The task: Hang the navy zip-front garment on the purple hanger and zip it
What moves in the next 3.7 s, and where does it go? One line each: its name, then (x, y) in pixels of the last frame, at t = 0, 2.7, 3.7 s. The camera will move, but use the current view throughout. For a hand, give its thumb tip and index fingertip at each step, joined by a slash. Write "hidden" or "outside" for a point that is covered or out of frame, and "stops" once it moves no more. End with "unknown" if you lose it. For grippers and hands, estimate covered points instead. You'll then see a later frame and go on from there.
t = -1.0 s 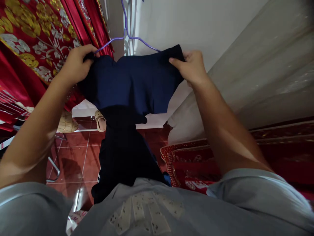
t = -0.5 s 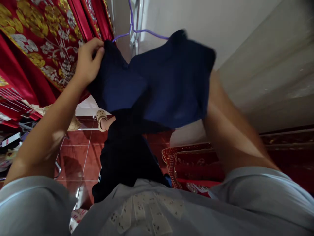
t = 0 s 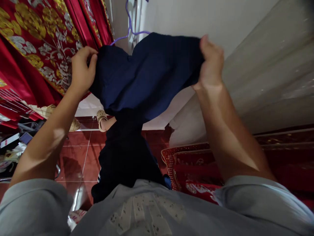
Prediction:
navy zip-front garment: (140, 85) (143, 97) (131, 97)
purple hanger: (130, 34) (142, 41) (142, 41)
left hand: (101, 56)/(97, 56) (130, 107)/(134, 104) (133, 121)/(122, 111)

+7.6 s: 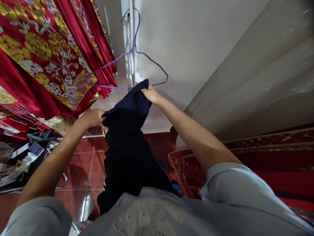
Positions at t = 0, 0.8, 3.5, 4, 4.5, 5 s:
navy zip-front garment: (129, 118) (138, 108) (136, 108) (142, 105) (152, 93) (144, 112)
purple hanger: (134, 54) hidden (127, 49) (128, 48) (139, 47) (134, 52)
right hand: (140, 89)/(140, 91) (158, 86)/(161, 87) (167, 72)/(160, 91) unknown

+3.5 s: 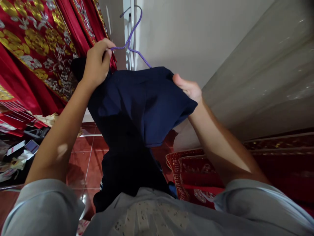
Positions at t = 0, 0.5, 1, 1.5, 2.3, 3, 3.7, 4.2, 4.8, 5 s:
navy zip-front garment: (135, 108) (141, 105) (151, 94) (142, 112) (120, 128) (121, 107) (127, 93) (140, 103) (136, 108) (136, 108)
purple hanger: (128, 49) (129, 48) (139, 48) (134, 53) (108, 99) (106, 50) (114, 32) (131, 54) stops
left hand: (110, 50)/(116, 52) (120, 51)/(120, 57) (115, 78)/(120, 61) (142, 100)/(151, 77) (111, 118)/(118, 109) (90, 100)/(93, 86) (122, 110)/(125, 99) (136, 131)/(135, 130) (138, 132)/(134, 124) (136, 131)/(135, 127)

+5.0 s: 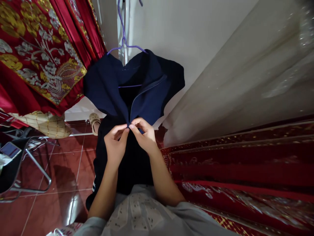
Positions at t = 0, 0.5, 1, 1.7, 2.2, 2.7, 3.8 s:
navy zip-front garment: (130, 105) (132, 106) (132, 106) (128, 106) (129, 103) (121, 103) (128, 114)
left hand: (130, 129)/(128, 125) (132, 129)/(132, 127) (131, 128)/(132, 127) (138, 93)/(136, 83) (131, 71)/(125, 73) unknown
right hand: (130, 126)/(131, 127) (134, 124)/(134, 126) (135, 124)/(133, 126) (136, 59)/(135, 62) (136, 72)/(132, 74) (131, 107)/(129, 110) (138, 89)/(140, 85)

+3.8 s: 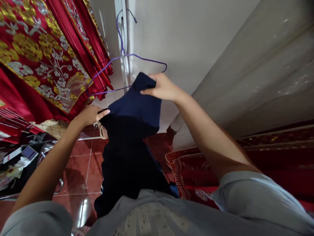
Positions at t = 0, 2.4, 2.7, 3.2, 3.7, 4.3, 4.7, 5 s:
navy zip-front garment: (132, 118) (123, 134) (114, 140) (127, 100) (124, 108) (131, 108) stops
purple hanger: (123, 56) (102, 90) (120, 91) (129, 36) (130, 54) stops
left hand: (110, 112)/(103, 118) (112, 85)/(112, 87) (137, 91)/(134, 88) (94, 99)/(109, 99) (112, 127)/(107, 124) (134, 136)/(137, 130) (132, 132)/(134, 137) (132, 133)/(134, 133)
right hand: (139, 93)/(142, 89) (132, 102)/(129, 84) unknown

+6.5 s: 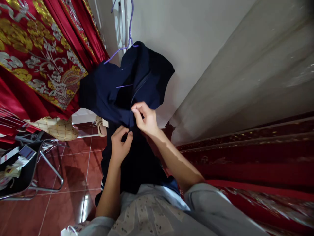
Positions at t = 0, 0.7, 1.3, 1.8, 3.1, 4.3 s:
navy zip-front garment: (127, 102) (131, 101) (130, 104) (122, 105) (130, 112) (131, 97)
left hand: (131, 131)/(130, 138) (135, 67)/(134, 63) (126, 44)/(119, 60) (66, 69)/(70, 74) (107, 118)/(105, 117) (108, 67)/(112, 69)
right hand: (135, 107)/(133, 109) (142, 63)/(139, 66) (130, 79)/(127, 77) (132, 94)/(131, 92) (139, 74)/(139, 69) (174, 61)/(176, 63)

